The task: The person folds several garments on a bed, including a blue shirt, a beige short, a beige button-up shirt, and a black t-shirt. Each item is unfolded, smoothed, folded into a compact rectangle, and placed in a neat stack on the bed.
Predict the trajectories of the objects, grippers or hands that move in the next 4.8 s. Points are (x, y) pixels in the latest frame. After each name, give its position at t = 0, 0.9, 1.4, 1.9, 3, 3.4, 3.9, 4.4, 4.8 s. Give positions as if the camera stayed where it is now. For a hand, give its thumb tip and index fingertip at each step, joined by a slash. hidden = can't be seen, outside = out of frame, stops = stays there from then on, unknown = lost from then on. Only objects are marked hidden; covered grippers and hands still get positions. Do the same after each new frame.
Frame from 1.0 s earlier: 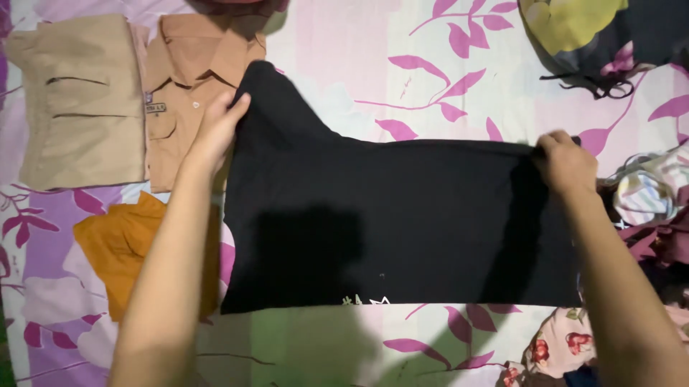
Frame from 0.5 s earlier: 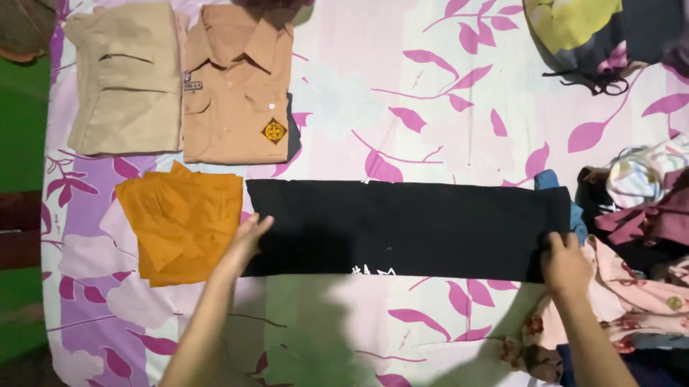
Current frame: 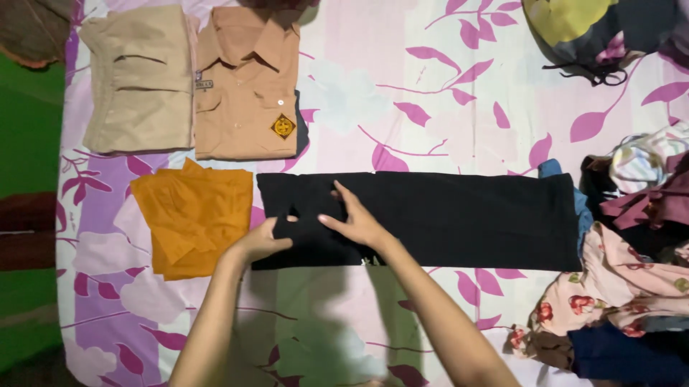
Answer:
black printed t-shirt: (415, 220) (420, 228) (411, 224) (408, 219) (354, 213) (351, 212) (345, 210) (314, 214) (234, 62)
left hand: (291, 239)/(294, 218) (321, 222)/(308, 192) (373, 207)/(363, 178) (383, 212)/(373, 180) (319, 225)/(320, 205) (294, 206)/(283, 198) (315, 204)/(299, 193) (266, 168)/(276, 158) (223, 140)/(245, 125)
right hand: (329, 215)/(337, 188) (456, 204)/(475, 179) (550, 222)/(590, 219) (555, 225)/(577, 232) (423, 214)/(439, 203) (417, 199)/(431, 197) (396, 198)/(396, 199) (244, 292)/(237, 227) (198, 154)/(160, 102)

